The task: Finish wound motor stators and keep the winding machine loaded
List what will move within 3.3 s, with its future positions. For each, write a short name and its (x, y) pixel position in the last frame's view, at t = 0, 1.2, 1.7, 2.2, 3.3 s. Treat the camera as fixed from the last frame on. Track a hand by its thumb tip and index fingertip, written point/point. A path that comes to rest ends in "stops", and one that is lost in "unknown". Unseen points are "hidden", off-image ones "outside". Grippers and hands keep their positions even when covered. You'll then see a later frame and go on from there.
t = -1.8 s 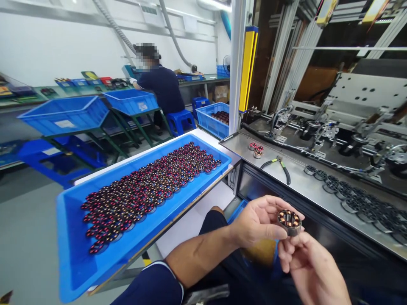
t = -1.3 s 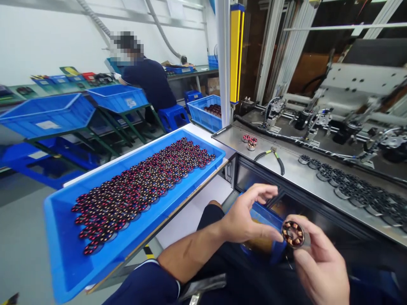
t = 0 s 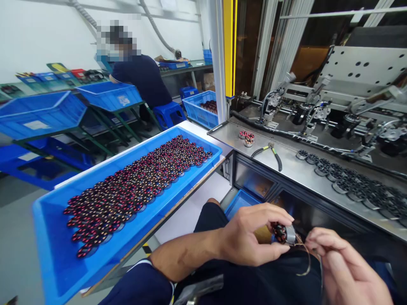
copper-wound motor stator: (284, 233) (222, 195) (232, 200) (265, 216) (261, 221)
green and black wire cutters: (270, 150) (272, 150) (275, 184) (282, 257) hidden
left hand: (292, 256)/(296, 229) (226, 198)/(229, 189) (238, 207)/(240, 193) (274, 234)/(271, 208) (266, 228)/(268, 216)
right hand: (322, 248)/(313, 244) (266, 150)/(274, 150) unknown

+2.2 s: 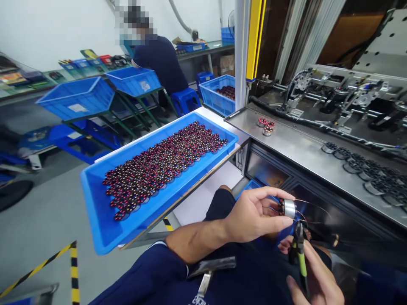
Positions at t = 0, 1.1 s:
left hand: (297, 228)/(294, 200) (289, 220)/(291, 208)

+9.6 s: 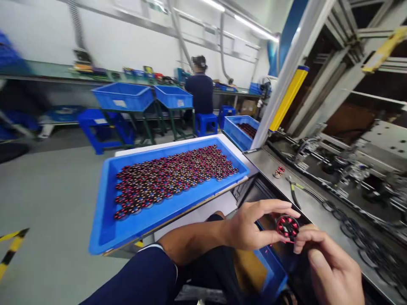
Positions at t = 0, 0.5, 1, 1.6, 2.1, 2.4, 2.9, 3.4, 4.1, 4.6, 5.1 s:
red-wound motor stator: (287, 227) (295, 241) (296, 237) (301, 258) (310, 270) (309, 263) (303, 269) (300, 269) (296, 262) (294, 263) (299, 268)
left hand: (287, 244)/(289, 203) (298, 264)/(298, 216) (301, 261)/(299, 212) (302, 296)/(308, 232) (307, 294)/(320, 253) (310, 284)/(319, 259) (315, 302)/(318, 264) (313, 299)/(314, 264) (306, 290)/(307, 255) (303, 288)/(305, 254) (304, 297)/(308, 262)
right hand: (304, 240)/(298, 245) (296, 275)/(287, 263) (292, 290)/(286, 290) (313, 282)/outside (332, 301)/(327, 297) (324, 283)/(319, 293) (315, 290)/(318, 287) (323, 280)/(317, 272) (306, 280)/(309, 284) (313, 280)/(316, 289) (308, 287)/(314, 288)

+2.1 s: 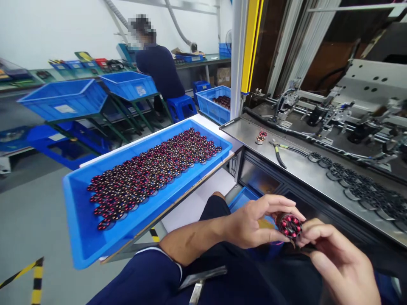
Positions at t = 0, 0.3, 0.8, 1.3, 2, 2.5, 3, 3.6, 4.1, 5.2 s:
red-wound motor stator: (291, 226) (288, 220) (286, 226) (283, 226) (279, 221) (276, 223) (281, 227) (288, 230) (295, 229) (300, 217)
left hand: (289, 248)/(298, 208) (289, 240)/(298, 213) (298, 252)/(299, 218) (295, 251)/(295, 219) (287, 246)/(287, 213) (285, 244)/(285, 212) (285, 252)/(288, 219) (296, 262)/(297, 225) (305, 258)/(303, 225) (287, 223)/(307, 211)
right hand: (313, 248)/(309, 245) (307, 233)/(303, 242) (298, 241)/(302, 237) (306, 230)/(301, 224) (290, 234)/(293, 237) (295, 233)/(299, 240) (291, 241)/(295, 241) (294, 253)/(305, 234) (311, 241)/(305, 245) (317, 230)/(316, 235)

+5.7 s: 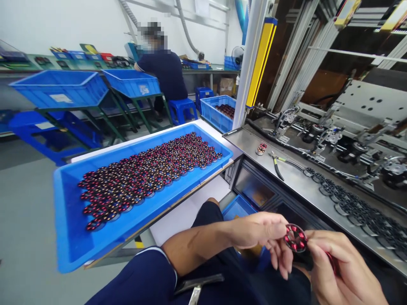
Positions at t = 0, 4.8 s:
red-wound motor stator: (295, 238) (279, 202)
left hand: (283, 229)/(295, 239) (283, 223)/(281, 200)
right hand: (313, 246)/(308, 245) (285, 226)/(280, 236)

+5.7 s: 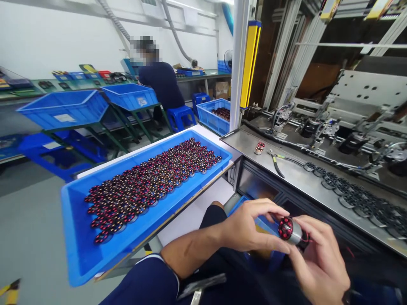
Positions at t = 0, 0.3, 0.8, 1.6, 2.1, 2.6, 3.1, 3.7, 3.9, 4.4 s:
green and black wire cutters: (277, 158) (277, 158) (277, 158) (277, 158) (277, 158) (304, 177) (289, 257) (283, 255) (282, 256) (279, 252)
red-wound motor stator: (289, 230) (288, 226) (286, 232) (275, 244) (240, 201) (248, 198) (276, 219) (271, 221) (268, 222) (266, 225)
left hand: (288, 259)/(290, 218) (295, 251)/(294, 216) (293, 264)/(294, 225) (278, 267)/(285, 239) (246, 202)/(248, 194) (255, 207)/(254, 193) (285, 235)/(281, 211) (280, 239)/(276, 214) (276, 236)/(274, 216) (271, 234)/(271, 223)
right hand: (285, 240)/(295, 224) (290, 247)/(301, 234) (301, 241)/(302, 253) (303, 211)/(301, 216) (272, 163)/(282, 157) (302, 187)/(292, 182) (273, 277)/(284, 245) (274, 269)/(279, 243) (276, 271)/(281, 242) (273, 267)/(278, 240)

